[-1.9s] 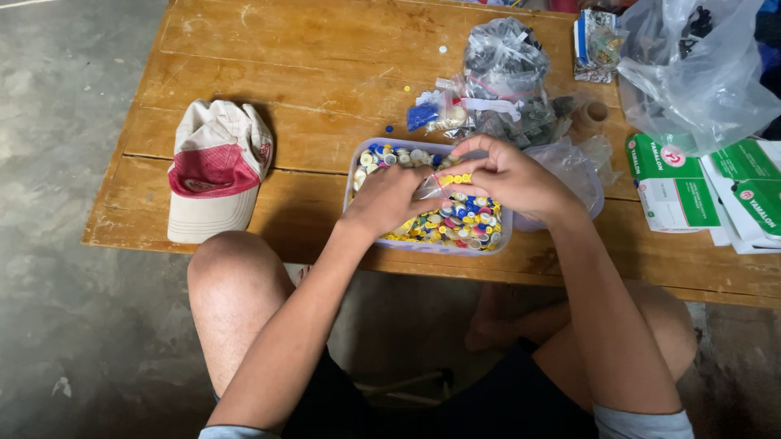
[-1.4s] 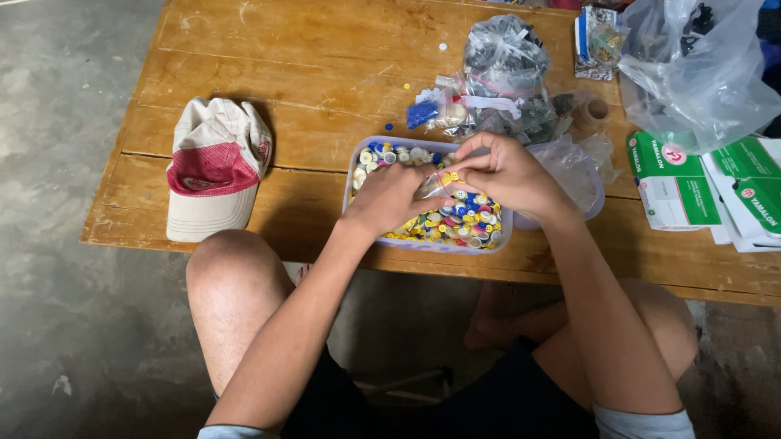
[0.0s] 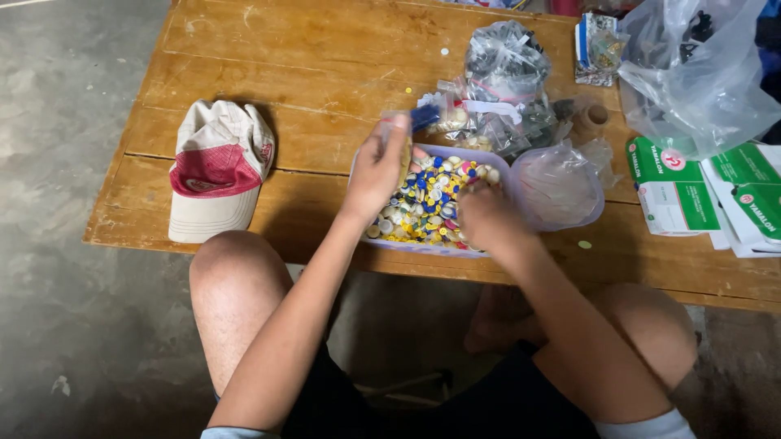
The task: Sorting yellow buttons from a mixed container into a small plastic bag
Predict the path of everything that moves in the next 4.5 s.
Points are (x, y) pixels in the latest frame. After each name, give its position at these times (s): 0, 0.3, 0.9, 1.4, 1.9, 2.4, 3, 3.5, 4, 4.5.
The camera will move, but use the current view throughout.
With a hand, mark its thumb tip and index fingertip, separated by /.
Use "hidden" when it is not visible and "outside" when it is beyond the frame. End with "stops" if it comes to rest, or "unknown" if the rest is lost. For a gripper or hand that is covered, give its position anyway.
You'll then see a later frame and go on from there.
small clear zip bag: (400, 149) (400, 145) (395, 138) (394, 140) (384, 134) (380, 133) (383, 136) (390, 138) (395, 143) (396, 141)
left hand: (402, 116)/(411, 125) (397, 115)/(401, 127) (428, 141)/(397, 134) (424, 151)/(389, 140) (413, 128)/(388, 127) (398, 117)/(391, 131) (402, 113)/(398, 126) (412, 123)/(407, 132) (418, 125)/(412, 137) (418, 125)/(414, 136)
right hand: (466, 220)/(464, 210) (436, 204)/(437, 212) (460, 203)/(463, 182) (428, 195)/(413, 179) (422, 196)/(406, 175) (404, 218)/(387, 202) (457, 188)/(445, 177) (453, 198)/(445, 203) (449, 212)/(455, 214) (454, 195)/(451, 192)

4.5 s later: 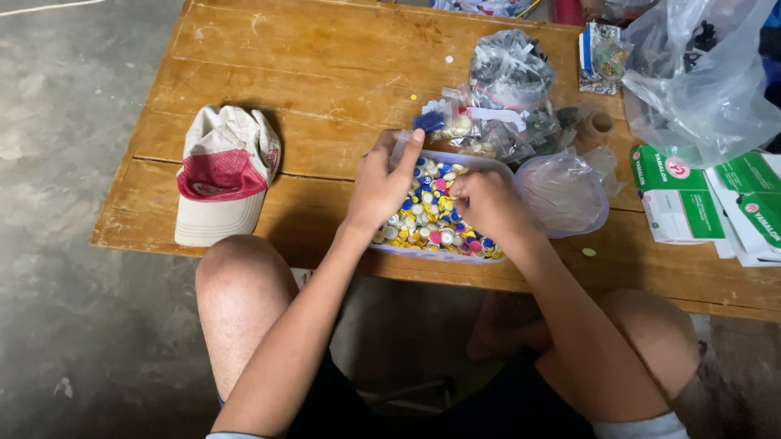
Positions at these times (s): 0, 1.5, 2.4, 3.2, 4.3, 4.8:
small clear zip bag: (400, 149) (403, 155) (408, 165) (400, 158) (402, 160) (413, 170)
bunch of yellow buttons: hidden hidden (438, 172) (437, 163) (436, 164) (455, 148)
left hand: (422, 133)/(417, 144) (425, 140)/(417, 150) (432, 179)/(423, 161) (428, 169)/(420, 152) (425, 170)/(421, 152) (446, 173)/(433, 158)
right hand: (456, 201)/(454, 199) (431, 214)/(423, 202) (441, 173)/(440, 160) (437, 165)/(433, 159) (437, 169)/(433, 166) (456, 152)/(445, 147)

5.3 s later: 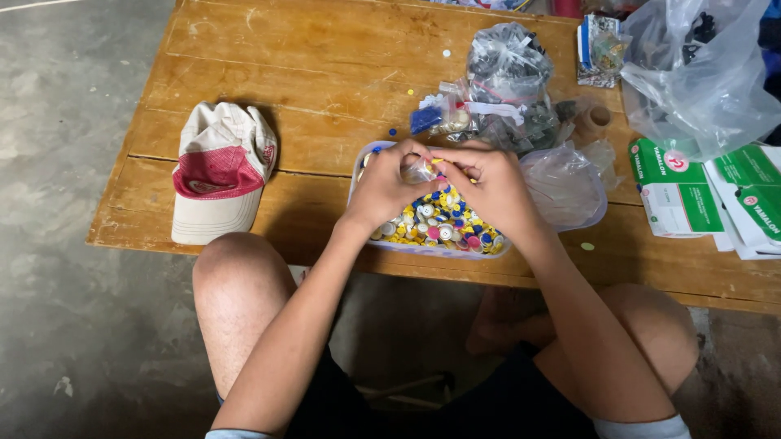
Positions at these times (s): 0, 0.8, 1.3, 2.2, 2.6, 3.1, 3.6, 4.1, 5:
small clear zip bag: (417, 171) (424, 173) (428, 177) (407, 153) (394, 147) (381, 143) (395, 144) (403, 168) (406, 159)
left hand: (442, 188)/(433, 162) (453, 193)/(438, 159) (460, 200)/(440, 168) (396, 117)/(420, 132) (420, 132)/(399, 137) (397, 114)/(380, 123) (423, 136)/(403, 134) (416, 182)/(398, 163) (420, 178)/(412, 157)
right hand: (441, 164)/(428, 149) (461, 163)/(436, 134) (453, 170)/(432, 143) (463, 196)/(464, 184) (433, 195)/(419, 187) (445, 204)/(440, 198) (428, 204)/(420, 195) (413, 197)/(415, 192) (435, 177)/(429, 173)

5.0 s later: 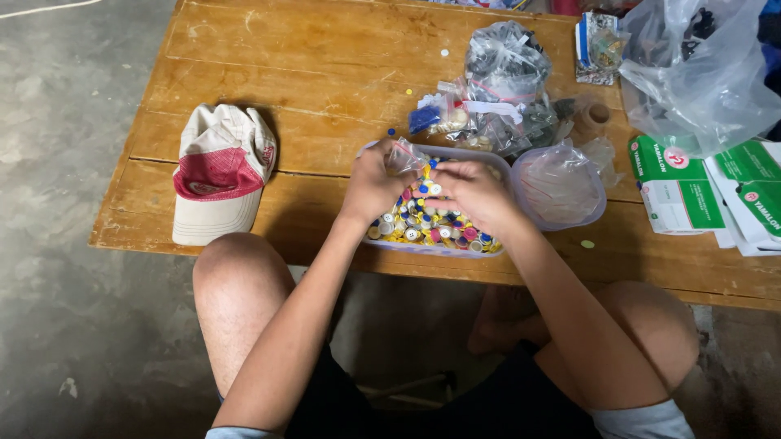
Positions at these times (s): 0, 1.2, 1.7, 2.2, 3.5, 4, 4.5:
small clear zip bag: (405, 159) (405, 157) (404, 156) (415, 165) (426, 168) (429, 175) (415, 159)
left hand: (419, 177)/(411, 157) (418, 173)/(410, 153) (425, 169)/(410, 149) (425, 181)/(421, 156) (436, 195)/(441, 146) (431, 192)/(440, 147) (422, 174)/(421, 164)
right hand: (433, 176)/(428, 172) (424, 178)/(419, 177) (442, 172)/(431, 167) (439, 160)/(423, 151) (444, 169)/(435, 157) (444, 186)/(437, 172) (463, 160)/(458, 155)

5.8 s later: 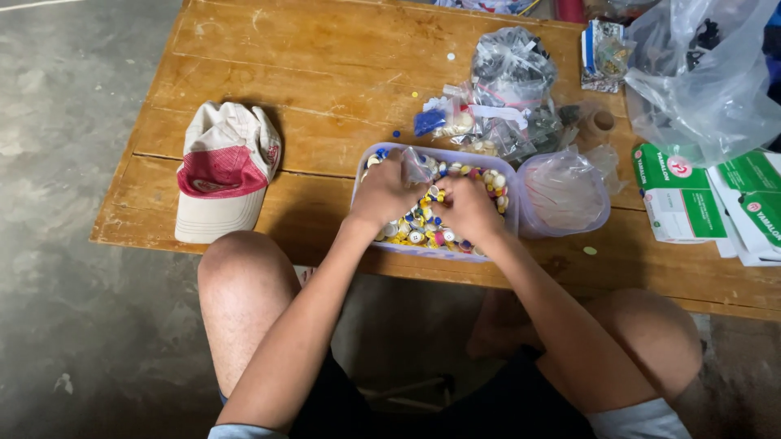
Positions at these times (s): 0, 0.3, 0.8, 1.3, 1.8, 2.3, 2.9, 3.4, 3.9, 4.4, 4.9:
small clear zip bag: (416, 167) (414, 170) (415, 162) (418, 160) (418, 159) (408, 150) (427, 170) (430, 173) (432, 176) (431, 174) (421, 158)
bunch of yellow buttons: hidden (429, 190) (434, 185) (435, 188) (438, 183) (440, 174) (450, 159) (443, 165) (458, 159) (443, 160) hidden
left hand: (429, 189)/(407, 175) (420, 189)/(415, 172) (422, 180)/(420, 166) (428, 178)/(426, 164) (432, 178)/(430, 164) (423, 164)/(424, 151) (436, 191)/(426, 171) (444, 195)/(432, 172) (451, 195)/(436, 179) (452, 190)/(438, 179) (450, 171)/(428, 162)
right hand: (430, 206)/(431, 191) (422, 197)/(425, 185) (437, 188)/(428, 177) (431, 183)/(426, 174) (438, 173)/(432, 164) (438, 170)/(430, 164) (458, 154)/(445, 162) (464, 168)/(439, 157) (467, 165)/(454, 138) (460, 162)/(448, 141) (460, 154)/(456, 145)

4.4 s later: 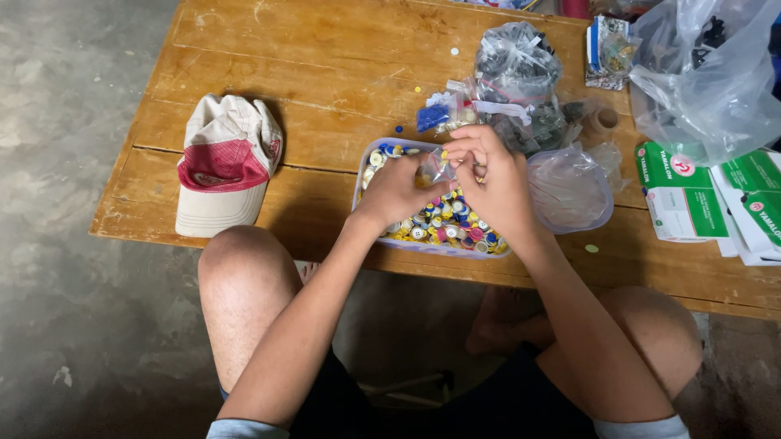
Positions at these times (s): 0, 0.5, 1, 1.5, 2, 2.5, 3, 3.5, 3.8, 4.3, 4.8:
small clear zip bag: (434, 169) (424, 154) (397, 134) (405, 138) (403, 145) (415, 157) (417, 156) (416, 154) stops
handful of mixed buttons: hidden hidden hidden hidden (431, 183) (440, 189) (443, 186) (440, 185) (439, 186) (434, 173) (443, 173)
left hand: (455, 186)/(441, 175) (454, 167)/(431, 158) (411, 119)/(412, 141) (405, 115)/(406, 127) (412, 124)/(413, 145) (433, 173)/(424, 153) (429, 173)/(426, 148) (428, 170)/(424, 149) (424, 165)/(424, 146) (431, 165)/(428, 147) (425, 162)/(422, 145)
right hand: (463, 158)/(452, 136) (464, 150)/(460, 141) (430, 197)/(431, 198) (399, 208)/(425, 185) (426, 189)/(430, 183) (438, 151)/(442, 163) (445, 162)/(440, 164) (444, 164)/(436, 162) (445, 164)/(437, 160) (435, 170)/(430, 166) (448, 168)/(439, 163)

